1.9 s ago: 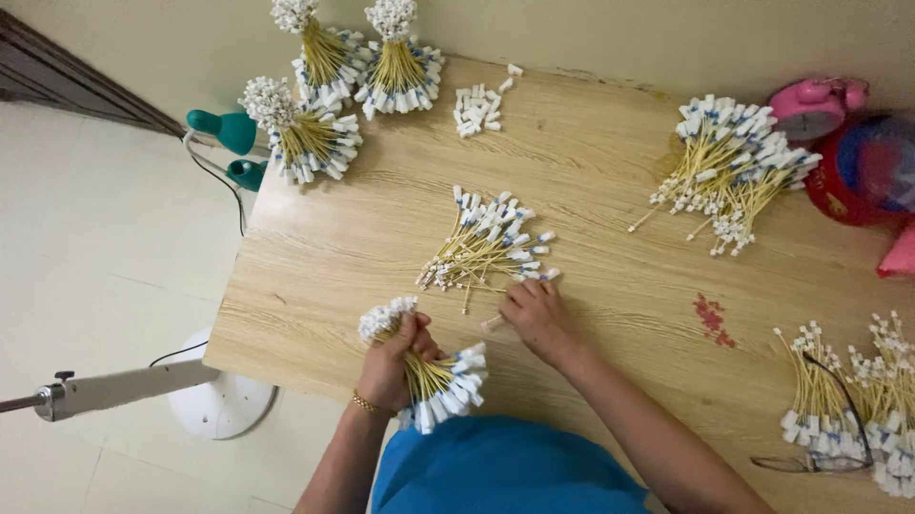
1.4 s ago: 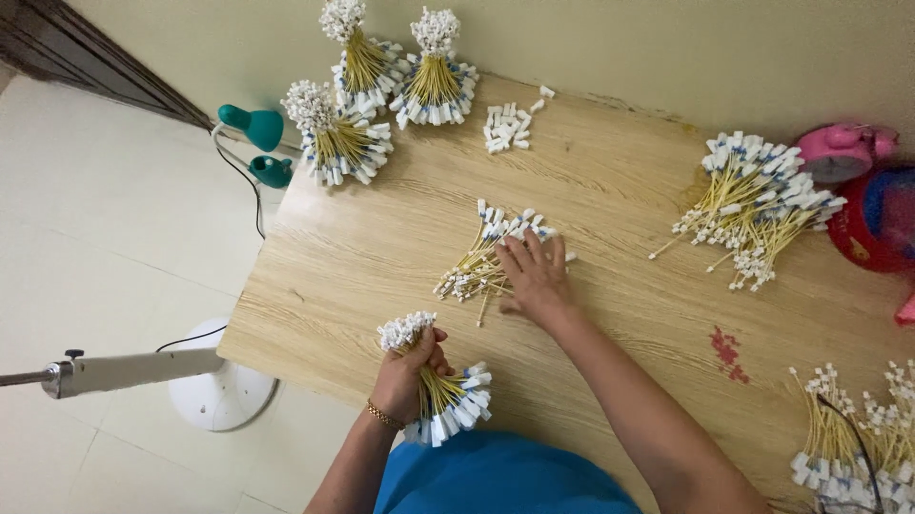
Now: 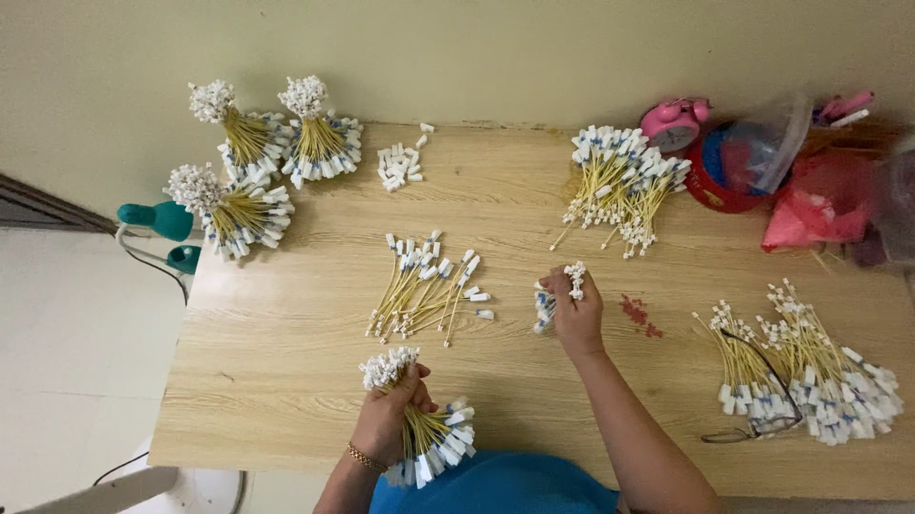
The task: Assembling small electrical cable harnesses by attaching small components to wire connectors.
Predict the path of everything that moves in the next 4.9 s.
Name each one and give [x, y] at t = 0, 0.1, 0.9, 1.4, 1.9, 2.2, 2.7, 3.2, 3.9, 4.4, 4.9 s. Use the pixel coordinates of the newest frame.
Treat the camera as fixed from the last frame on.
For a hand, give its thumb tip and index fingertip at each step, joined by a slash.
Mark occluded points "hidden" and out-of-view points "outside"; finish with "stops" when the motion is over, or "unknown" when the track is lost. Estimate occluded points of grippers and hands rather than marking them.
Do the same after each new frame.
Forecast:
large bundle of yellow wires with white connectors: [416, 417] [415, 417] [455, 370] [448, 371] [428, 409] [379, 411] [389, 408] [412, 414] [422, 412] [426, 400] [443, 354]
small bunch of yellow wires: [559, 294] [554, 295] [485, 324] hidden hidden hidden hidden hidden hidden hidden hidden
small bunch of yellow wires: [422, 286] [422, 286] [422, 286] [422, 286] [422, 286] [441, 283] [463, 286] [513, 303] [529, 313] [524, 312] [520, 316]
left hand: [413, 367]/[426, 376] [413, 366]/[426, 376] [473, 351]/[481, 331] [458, 350]/[466, 339] [424, 366]/[433, 365] [367, 370]/[376, 369] [380, 367]/[393, 367] [406, 370]/[417, 372] [418, 367]/[429, 371] [437, 365]/[439, 363] [471, 342]/[469, 334]
right hand: [555, 276]/[551, 276] [555, 274]/[549, 273] [479, 307]/[449, 299] [485, 326]/[479, 295] [452, 293]/[439, 275] [465, 281]/[409, 271] [456, 309]/[441, 284] [502, 299]/[512, 285] [519, 304]/[533, 280] [515, 294]/[520, 289] [478, 336]/[471, 320]

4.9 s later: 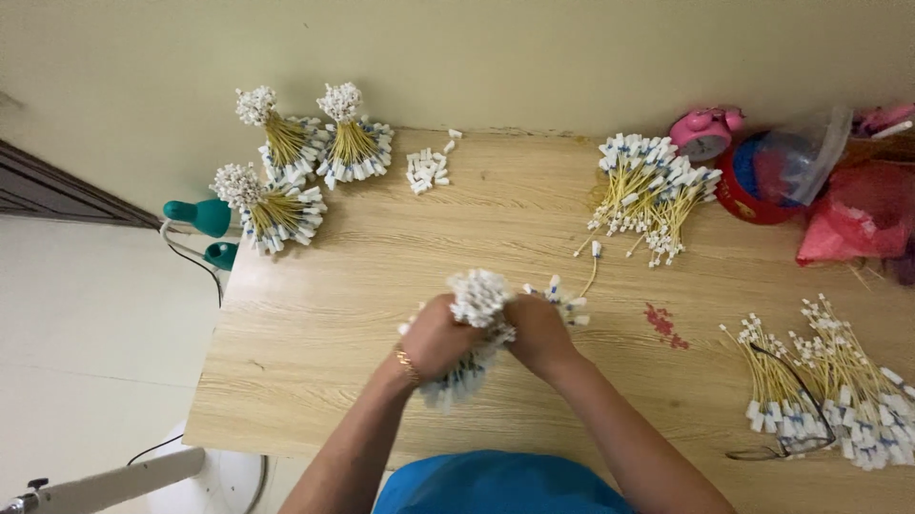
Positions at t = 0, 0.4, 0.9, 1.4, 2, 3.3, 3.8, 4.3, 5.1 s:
large bundle of yellow wires with white connectors: [465, 336] [461, 341] [463, 340] [468, 332] [455, 345] [476, 398] [494, 399] [497, 371] [472, 345]
small bunch of yellow wires: [539, 314] [533, 315] [506, 307] hidden hidden hidden hidden hidden hidden
left hand: [492, 325]/[490, 319] [486, 320]/[489, 306] [492, 332]/[492, 317] [499, 328]/[507, 298] [457, 311]/[464, 302] [491, 363]/[497, 357] [507, 382]/[517, 374] [508, 347]/[510, 352] [479, 316]/[483, 327]
right hand: [499, 324]/[492, 308] [486, 320]/[487, 309] [484, 287]/[484, 289] [503, 285]/[495, 265] [576, 305]/[574, 299] [457, 338]/[444, 283] [457, 341]/[444, 332] [489, 293]/[471, 285] [583, 195]/[597, 201]

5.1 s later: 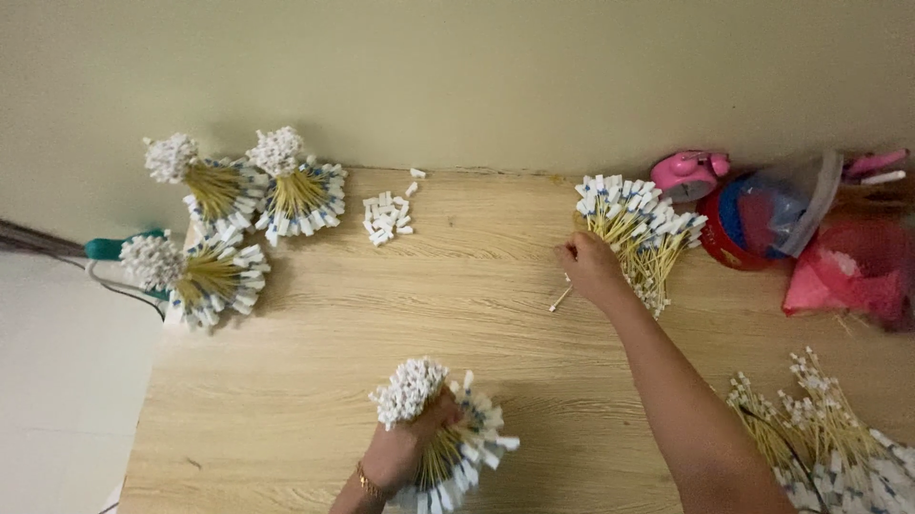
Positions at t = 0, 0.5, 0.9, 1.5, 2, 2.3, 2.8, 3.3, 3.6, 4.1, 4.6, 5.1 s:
large bundle of yellow wires with white connectors: [436, 435] [434, 413] [424, 409] [394, 394] [400, 377] [396, 395] [373, 399] [394, 391] [420, 392] [417, 393] [364, 368] [297, 290]
yellow rubber band: [566, 246] [455, 364] [456, 383] [469, 397] [379, 398] [367, 372] hidden hidden hidden hidden hidden hidden
left hand: [444, 400]/[449, 411] [449, 385]/[453, 371] [441, 387]/[443, 381] [432, 404]/[433, 376] [419, 358]/[422, 347] [403, 371]/[411, 343] [415, 393]/[417, 373] [445, 407]/[422, 367] [450, 413]/[440, 383] [439, 416]/[414, 361] [402, 359]/[384, 330] [314, 267]/[300, 262]
right hand: [556, 249]/[571, 255] [461, 372]/[458, 377] [492, 343]/[498, 365] [502, 344]/[471, 317] [438, 465]/[419, 479] [523, 387]/[471, 365] [434, 450]/[414, 361] [407, 435]/[417, 356] [430, 374]/[430, 355] [409, 410]/[401, 387] [317, 406]/[316, 363] [430, 331]/[432, 314]

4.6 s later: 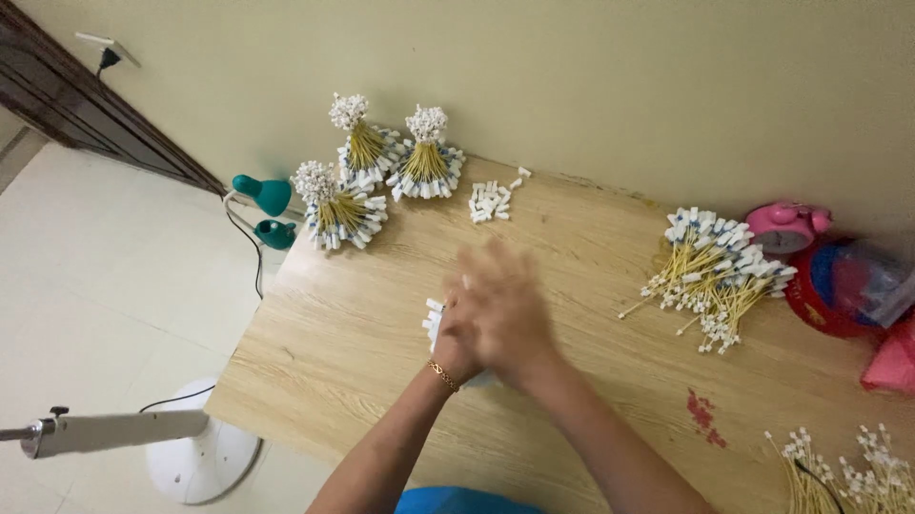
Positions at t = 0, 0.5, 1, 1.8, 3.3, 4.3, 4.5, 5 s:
large bundle of yellow wires with white connectors: [465, 321] [417, 244] [418, 217] stops
small pile of white connector housings: [490, 201] [490, 201] [490, 201] [530, 175] [577, 209] stops
loose heap of yellow wires with white connectors: [716, 273] [716, 273] [716, 273] [716, 273] [761, 254] [584, 330] [580, 330] [590, 331]
single yellow wire with white connector: hidden hidden hidden hidden hidden [730, 261] [723, 262] [720, 308]
left hand: [501, 320]/[493, 290] [439, 225]/[427, 219] [496, 259]/[476, 229] [556, 179]/[539, 152] [751, 263]/[729, 262] [552, 333]/[559, 290] [560, 390]/[571, 305] [556, 333]/[584, 301]
right hand: [446, 327]/[446, 296] [533, 301]/[534, 288] [585, 353]/[593, 326] [573, 340]/[581, 318] [760, 271]/[731, 280] [655, 309]/[653, 308] [698, 295]/[684, 272] [681, 295]/[684, 279]

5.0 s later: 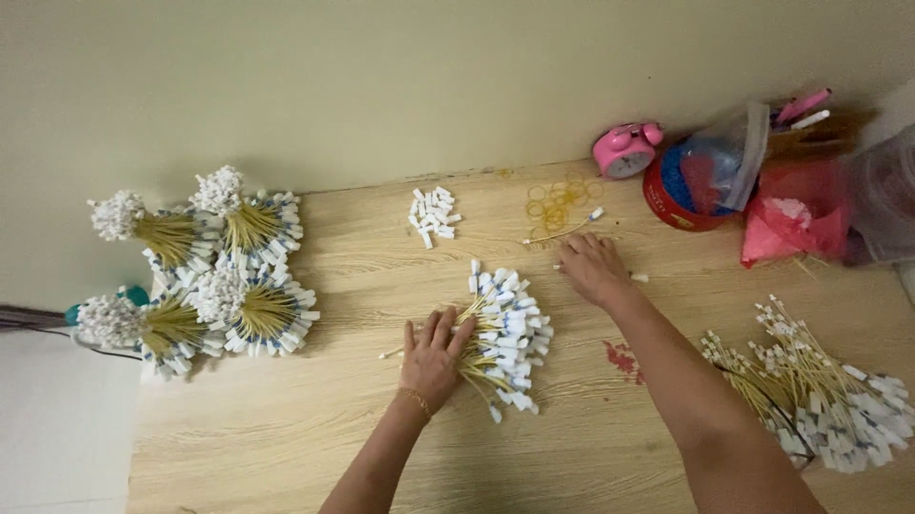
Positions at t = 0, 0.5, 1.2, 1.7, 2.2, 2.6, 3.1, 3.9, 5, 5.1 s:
single yellow wire with white connector: [600, 271] [487, 362] [480, 376] [475, 383] [491, 451] [491, 446] [497, 461] [480, 439] [473, 459] [473, 461]
single yellow wire with white connector: [565, 231] [565, 231] [570, 235] [489, 368] hidden hidden hidden hidden hidden hidden
tiny red plastic clip: hidden hidden hidden hidden hidden [617, 391] [604, 403] [491, 443] [465, 455] [464, 457]
left hand: [458, 356]/[471, 316] [472, 363]/[467, 337] [441, 371]/[445, 371] [455, 397]/[452, 374] [445, 442]/[450, 442] [451, 447]/[455, 441] [455, 453]/[459, 448] [451, 444]/[455, 438] [453, 453]/[448, 429] [454, 453]/[448, 429]
right hand: [563, 268]/[561, 250] [464, 352]/[479, 369] [526, 244]/[532, 235] [480, 360]/[481, 360] [580, 393]/[580, 392] [608, 401]/[613, 397] [600, 412]/[605, 405] [500, 450]/[493, 442] [470, 461]/[468, 447] [468, 461]/[467, 449]

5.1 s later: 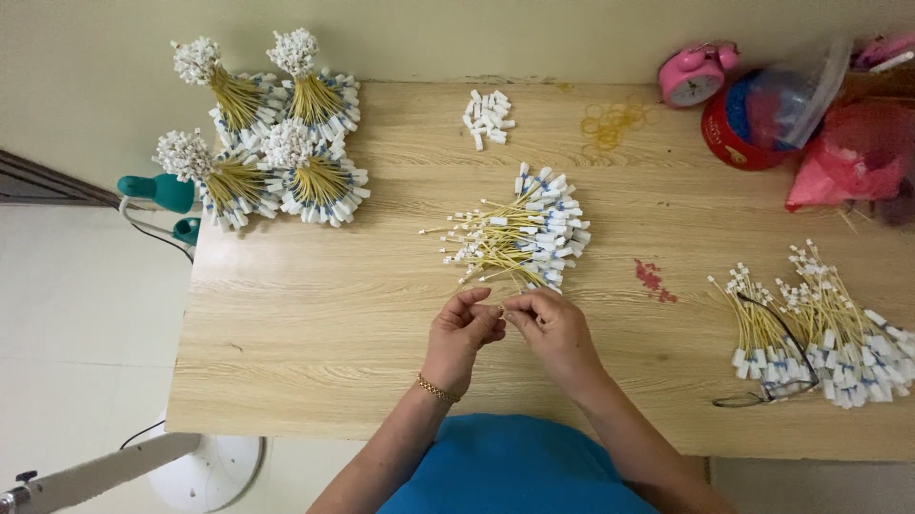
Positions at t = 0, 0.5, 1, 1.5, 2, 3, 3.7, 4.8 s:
single yellow wire with white connector: [515, 310] [514, 306] [509, 277] [494, 251] [544, 318] [568, 371] [538, 346] [550, 325]
tiny red plastic clip: [505, 310] [501, 307] [499, 280] [482, 251] hidden hidden hidden hidden
left hand: [494, 311]/[489, 294] [494, 309]/[492, 290] [492, 281]/[491, 262] [476, 251]/[476, 229] [498, 319]/[500, 306] [549, 424]/[548, 390] [519, 353]/[513, 350] [516, 321]/[522, 313]
right hand: [509, 313]/[508, 304] [501, 313]/[503, 305] [503, 284]/[498, 276] [488, 253]/[484, 251] [529, 331]/[527, 323] [642, 317]/[648, 309] [646, 307]/[654, 304] [656, 319]/[659, 309]

